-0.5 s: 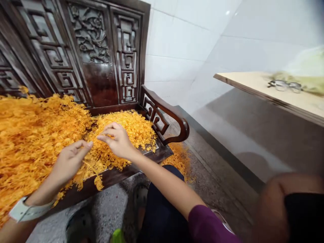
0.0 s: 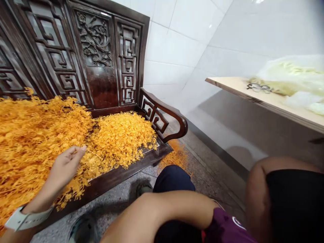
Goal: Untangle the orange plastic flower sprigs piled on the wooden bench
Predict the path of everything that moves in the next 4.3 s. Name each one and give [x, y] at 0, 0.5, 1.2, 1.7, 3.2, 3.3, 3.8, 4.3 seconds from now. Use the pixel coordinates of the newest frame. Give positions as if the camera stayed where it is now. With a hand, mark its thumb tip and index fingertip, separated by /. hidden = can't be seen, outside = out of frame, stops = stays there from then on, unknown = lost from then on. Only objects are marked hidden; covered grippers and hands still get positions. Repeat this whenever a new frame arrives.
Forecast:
orange plastic flower sprig: [87, 167] [101, 170] [114, 169] [109, 173] [100, 160] [99, 163] [106, 164] [111, 160]
small orange plastic floret: hidden hidden hidden hidden [129, 150] [134, 162] [63, 32] hidden
left hand: [89, 149]/[85, 158] [100, 155]/[95, 165] [114, 153]/[108, 155] [107, 155]/[106, 159] [94, 148]/[89, 163] [95, 148]/[90, 163] [102, 151]/[98, 161] [107, 152]/[101, 164]
right hand: [90, 174]/[95, 167] [115, 153]/[114, 150] [113, 162]/[113, 154] [105, 151]/[114, 159] [127, 151]/[132, 148] [146, 168]/[140, 161] [125, 129]/[120, 132] [116, 153]/[117, 149]

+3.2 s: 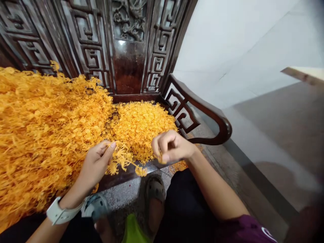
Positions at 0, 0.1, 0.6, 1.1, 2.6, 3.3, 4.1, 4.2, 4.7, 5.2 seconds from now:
orange plastic flower sprig: [120, 159] [120, 161] [126, 163] [133, 161] [139, 159] [122, 168] [119, 164] [121, 164] [129, 164] [117, 168]
small orange plastic floret: [161, 159] [170, 181] outside hidden hidden hidden hidden hidden hidden hidden
small orange plastic floret: hidden hidden hidden hidden [151, 142] [178, 217] hidden hidden hidden hidden
small orange plastic floret: hidden hidden hidden hidden hidden hidden [139, 161] [141, 161] [156, 138] [201, 206]
left hand: [116, 144]/[109, 160] [116, 144]/[109, 159] [123, 148]/[117, 157] [128, 150]/[120, 162] [132, 167]/[131, 174] [119, 155]/[112, 165] [113, 144]/[115, 150] [115, 145]/[115, 152] [127, 158]/[126, 159] [114, 148]/[113, 149]
right hand: [161, 162]/[165, 156] [194, 200]/[176, 178] [154, 128]/[147, 130] [141, 157]/[140, 150] [151, 138]/[154, 141] [187, 207]/[176, 203] [134, 158]/[135, 158] [134, 156]/[137, 159] [153, 133]/[156, 136] [177, 179]/[166, 176]

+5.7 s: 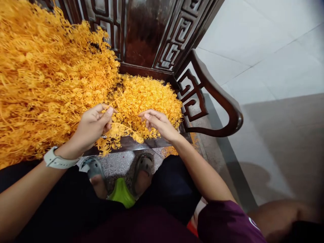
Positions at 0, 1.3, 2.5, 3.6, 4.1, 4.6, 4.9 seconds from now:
orange plastic flower sprig: [116, 132] [105, 123] [106, 128] [107, 127] [113, 129] [112, 127] [108, 125]
left hand: [114, 110]/[114, 115] [100, 103]/[96, 104] [106, 110]/[101, 107] [108, 107]/[104, 108] [111, 109]/[110, 111] [109, 108]/[108, 109] [106, 100]/[100, 101]
right hand: [144, 116]/[141, 120] [167, 107]/[167, 105] [165, 106]/[167, 107] [161, 107]/[160, 101] [135, 133]/[136, 131] [138, 125]/[141, 132] [134, 141]/[140, 143]

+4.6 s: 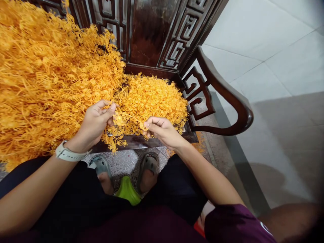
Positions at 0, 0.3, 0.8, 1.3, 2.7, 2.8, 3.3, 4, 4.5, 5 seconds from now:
orange plastic flower sprig: [119, 124] [116, 122] [127, 114] [141, 120] [100, 107] [99, 105] [126, 116] [128, 113] [111, 110] [113, 112]
small orange plastic floret: [144, 128] [139, 136] [157, 115] [171, 114] [178, 192] [179, 116] hidden hidden hidden hidden
left hand: [116, 106]/[115, 107] [114, 98]/[109, 99] [125, 104]/[124, 102] [127, 116]/[130, 117] [103, 88]/[94, 94] [103, 86]/[95, 93] [130, 109]/[126, 103] [131, 107]/[130, 104] [119, 101]/[113, 99] [118, 88]/[115, 93]
right hand: [145, 121]/[147, 129] [141, 137]/[146, 140] [155, 116]/[159, 112] [174, 107]/[176, 106] [175, 188]/[175, 188] [188, 130]/[170, 135] [135, 117]/[135, 120] [135, 104]/[138, 109] [110, 161]/[111, 166] [147, 96]/[134, 96]

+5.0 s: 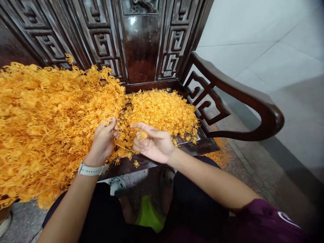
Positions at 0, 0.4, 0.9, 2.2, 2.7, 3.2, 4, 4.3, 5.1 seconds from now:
orange plastic flower sprig: [119, 140] [119, 140] [132, 145] [119, 124] [119, 131] [129, 132] [118, 129] [133, 126] [160, 97]
small orange plastic floret: [142, 135] [158, 206] hidden hidden hidden hidden hidden hidden hidden
small orange plastic floret: hidden hidden hidden [144, 207] [190, 75] hidden hidden hidden hidden
left hand: [120, 118]/[119, 121] [121, 119]/[120, 121] [136, 125]/[132, 128] [125, 121]/[123, 126] [124, 119]/[121, 121] [131, 122]/[129, 123] [104, 99]/[120, 106] [132, 116]/[128, 108] [152, 113]/[151, 117]
right hand: [146, 126]/[135, 126] [174, 207]/[155, 200] [136, 138]/[139, 140] [144, 193]/[147, 201] [179, 120]/[166, 123] [148, 144]/[146, 143] [122, 127]/[123, 132] [137, 109]/[136, 117] [152, 111]/[156, 116]

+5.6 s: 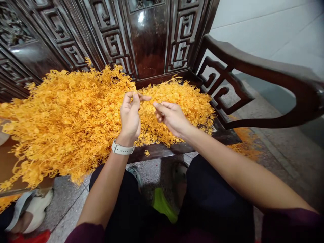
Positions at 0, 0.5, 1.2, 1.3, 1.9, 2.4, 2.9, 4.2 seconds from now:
orange plastic flower sprig: [148, 105] [158, 113] [171, 123] [160, 118] [145, 113] [144, 109] [158, 108] [136, 107]
small orange plastic floret: hidden hidden [197, 74] [190, 83] hidden hidden hidden hidden
left hand: [138, 90]/[140, 98] [163, 106]/[160, 111] [167, 114]/[170, 114] [158, 108]/[162, 110] [138, 98]/[144, 97] [145, 101]/[141, 99] [162, 110]/[157, 116] [138, 97]/[133, 100]
right hand: [151, 103]/[159, 112] [158, 100]/[161, 104] [199, 64]/[194, 76] [191, 71]/[192, 76] [145, 100]/[152, 108] [151, 95]/[161, 109] [157, 83]/[163, 104] [178, 78]/[174, 70]

